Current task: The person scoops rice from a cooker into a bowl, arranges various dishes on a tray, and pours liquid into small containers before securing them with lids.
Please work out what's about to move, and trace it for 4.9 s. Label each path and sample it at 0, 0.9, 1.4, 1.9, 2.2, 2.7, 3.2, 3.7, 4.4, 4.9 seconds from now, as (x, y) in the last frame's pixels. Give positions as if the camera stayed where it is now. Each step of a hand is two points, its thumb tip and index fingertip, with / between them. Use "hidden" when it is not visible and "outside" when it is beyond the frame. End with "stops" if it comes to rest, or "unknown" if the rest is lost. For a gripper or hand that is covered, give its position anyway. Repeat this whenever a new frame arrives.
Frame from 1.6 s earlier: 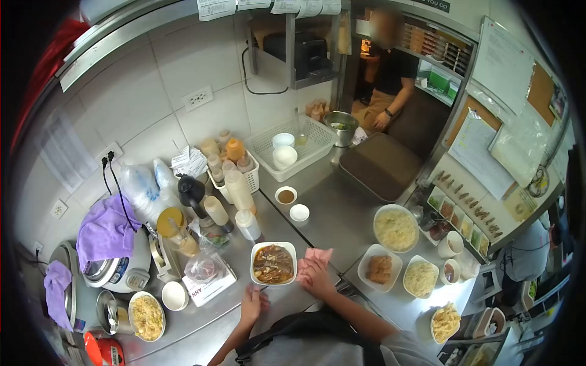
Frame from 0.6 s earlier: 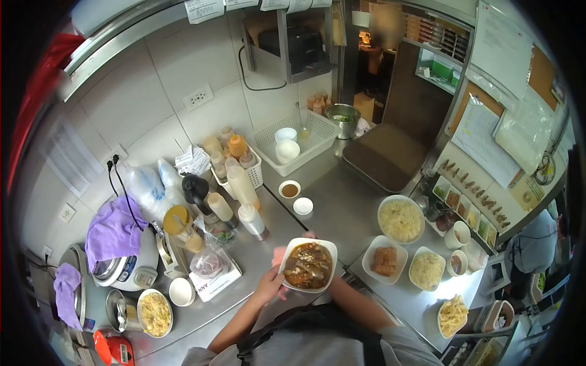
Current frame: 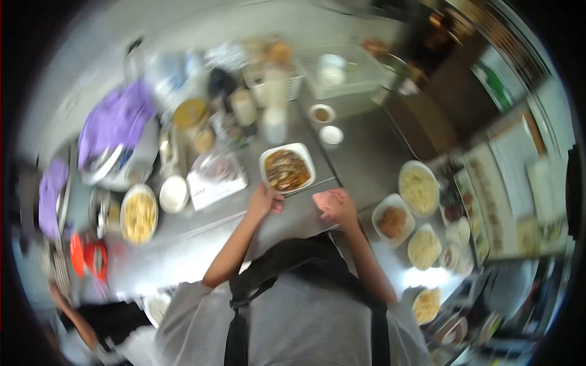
pink wiping cloth: (327, 200) (244, 224) (231, 219) (236, 218) stops
large steel rice cooker lid: (60, 192) (60, 192) (61, 190) (54, 174) (89, 144) (100, 140) (94, 140) stops
purple towel: (52, 196) (52, 196) (53, 192) (42, 175) (77, 147) (89, 145) (85, 137) stops
small white rice bowl: (174, 194) (174, 194) (174, 194) (174, 194) (174, 192) (133, 199) (77, 257) (63, 269) (41, 232) (39, 216)
white plastic rice paddle: (103, 214) (103, 214) (103, 214) (103, 214) (103, 214) (103, 214) (103, 214) (97, 206) (48, 207) (57, 166)
left hand: (272, 184)/(270, 184) (237, 250)/(237, 250) (39, 194)/(35, 183) (31, 180)/(28, 170) (56, 142)/(56, 129) (70, 138)/(60, 123) (65, 265)/(74, 249) (57, 282)/(58, 265) (36, 239)/(39, 227) (36, 221)/(37, 219)
right hand: (330, 195)/(327, 193) (231, 236)/(228, 228) (194, 228)/(195, 210) (163, 220)/(157, 203) (170, 211)/(165, 203) (133, 220)/(129, 212) (72, 242)/(74, 240) (99, 208)/(102, 201) (49, 209)/(49, 203) (58, 161)/(60, 157)

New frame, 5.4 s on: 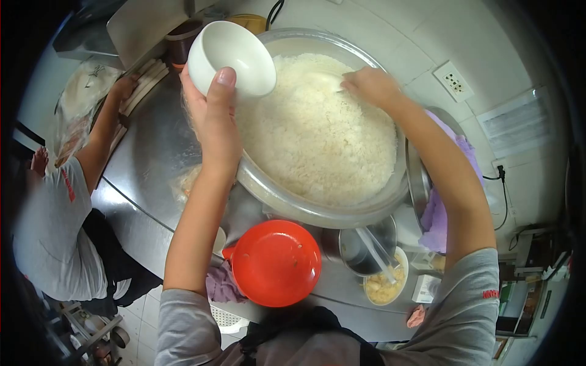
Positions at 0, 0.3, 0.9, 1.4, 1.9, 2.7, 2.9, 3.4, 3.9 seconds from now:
small white rice bowl: (233, 62) (235, 62) (244, 62) (245, 62) (247, 59) (320, 118) (318, 111) (274, 75) (276, 74)
white plastic rice paddle: (328, 82) (315, 97) (293, 144) (308, 174) (342, 169) (360, 126) (422, 71) (350, 95) (342, 116)
left hand: (225, 67)/(210, 51) (231, 65)/(209, 48) (243, 64)/(224, 48) (235, 55)/(224, 45) (264, 63)/(235, 40) (292, 85)/(333, 101) (288, 80)/(338, 96) (240, 47)/(280, 57) (239, 49)/(280, 59)
right hand: (345, 87)/(352, 88) (335, 104)/(343, 106) (315, 153)/(321, 149) (332, 185)/(325, 179) (362, 172)/(365, 180) (409, 134)/(406, 123) (449, 96)/(441, 92) (373, 96)/(372, 96) (355, 126)/(362, 124)

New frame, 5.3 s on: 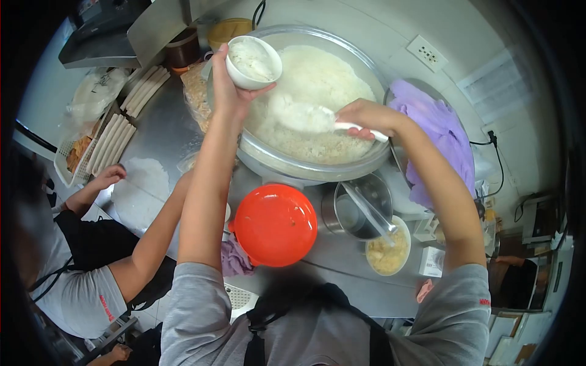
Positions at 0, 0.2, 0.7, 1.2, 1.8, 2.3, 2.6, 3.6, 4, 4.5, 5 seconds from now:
small white rice bowl: (254, 62) (258, 66) (256, 67) (269, 69) (252, 62) (253, 63) (253, 64) (263, 69) (263, 67) (265, 66) (257, 66)
white plastic rice paddle: (319, 121) (324, 75) (268, 67) (286, 53) (292, 121) (306, 142) (333, 104) (279, 67) (276, 71) (278, 66) (408, 145)
left hand: (224, 45)/(250, 47) (235, 45)/(254, 48) (233, 46)/(257, 50) (240, 44)/(274, 50) (221, 46)/(251, 45) (223, 46)/(249, 46) (227, 45)/(247, 48) (234, 45)/(270, 49) (231, 48)/(267, 50) (234, 46)/(268, 50) (234, 50)/(257, 45)
right hand: (336, 120)/(333, 127) (335, 82)/(330, 86) (297, 113)/(289, 80) (320, 79)/(314, 57) (306, 121)/(306, 122) (323, 140)/(326, 145) (350, 108)/(352, 118) (326, 94)/(304, 65) (309, 110)/(294, 75) (311, 88)/(293, 62) (438, 196)/(434, 170)

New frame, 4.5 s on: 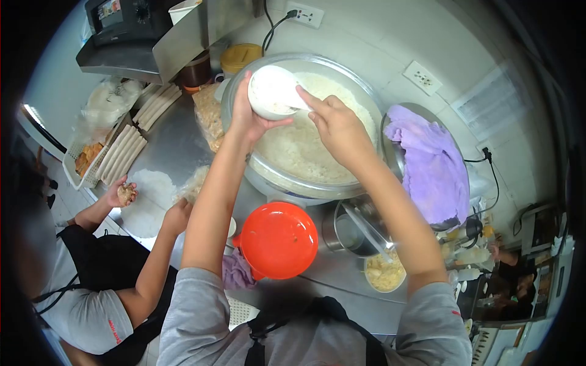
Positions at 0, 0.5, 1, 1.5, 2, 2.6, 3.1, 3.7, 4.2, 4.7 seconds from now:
large steel rice cooker lid: (425, 167) (425, 167) (425, 167) (426, 160) (306, 117) (317, 113) (367, 135) stops
purple towel: (429, 165) (429, 165) (429, 165) (429, 160) (303, 112) (313, 113) (380, 135) stops
small white rice bowl: (274, 92) (263, 91) (254, 88) (244, 123) (199, 287) (278, 340) (347, 335) (436, 346) (445, 329) (451, 320)
white plastic rice paddle: (286, 93) (401, 165) (364, 227) (364, 227) (364, 227) (364, 227) (364, 227) (364, 227) hidden hidden
left hand: (248, 73)/(277, 78) (248, 77)/(268, 73) (248, 78)/(266, 75) (213, 106)/(257, 95) (159, 285)/(190, 243) (223, 343)/(273, 306) (356, 317)/(373, 302) (459, 333)/(450, 342) (459, 315)/(452, 321) (462, 309)/(457, 312)
right hand: (314, 115)/(300, 90) (429, 208)/(425, 185) (442, 180)/(440, 174) (467, 152)/(468, 135) (337, 83)/(327, 70) (337, 82)/(325, 68) (398, 340)/(426, 299) outside/(472, 349) (460, 343)/(475, 324) (490, 338)/(488, 339)

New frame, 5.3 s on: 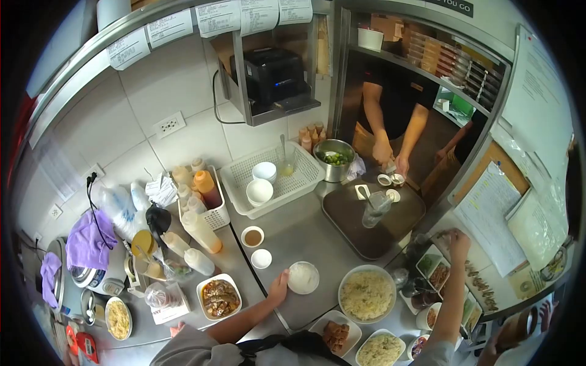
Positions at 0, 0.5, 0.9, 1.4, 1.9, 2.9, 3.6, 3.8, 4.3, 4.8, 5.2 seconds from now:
small white rice bowl: (302, 277) (304, 268) (307, 249) (306, 228) stops
large round bowl of fried rice: (367, 294) (367, 294) (367, 294) (367, 293) (338, 278) (331, 261) (337, 259) (344, 267) (353, 277) (342, 267) (342, 267)
square white dish of fried pork: (335, 335) (335, 335) (335, 335) (335, 335) (335, 335) (330, 331) (290, 283) (290, 281) (298, 259) (294, 249) (294, 249)
wooden clothespin: (443, 234) (427, 268) (410, 296) (400, 298) (368, 254) (362, 243) stops
left hand: (284, 271)/(289, 273) (287, 265)/(292, 267) (296, 255)/(302, 255) (346, 293)/(347, 282) (312, 284)/(316, 276) (298, 324)/(299, 318) (265, 289)/(263, 278) (267, 285)/(268, 274) (277, 265)/(273, 255) (273, 267)/(268, 253) (308, 312)/(306, 313)
right hand: (453, 232)/(454, 230) (427, 289)/(426, 288) (420, 292)/(422, 291) (407, 298)/(410, 297) (372, 249)/(372, 246) (353, 319)/(350, 315) (332, 278)/(324, 275) (339, 289)/(328, 287) (347, 300)/(335, 299) (329, 298)/(321, 300) (308, 340)/(308, 345)

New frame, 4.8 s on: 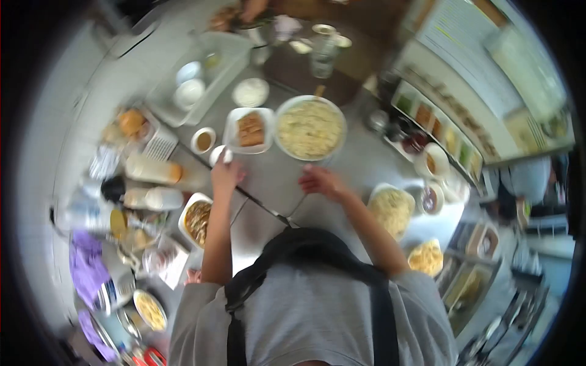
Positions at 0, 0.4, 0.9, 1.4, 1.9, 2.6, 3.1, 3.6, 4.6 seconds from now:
left hand: (234, 159)/(224, 148) (293, 192)/(292, 193) (330, 219)/(330, 216) (317, 213)/(313, 211) (318, 213)/(316, 214) unknown
right hand: (308, 166)/(302, 173) (305, 224)/(309, 230) (376, 232)/(375, 230) (453, 202)/(444, 209) (454, 212)/(447, 217) (336, 212)/(336, 208) (292, 197)/(289, 192) (289, 192)/(287, 189) (284, 192)/(284, 189)

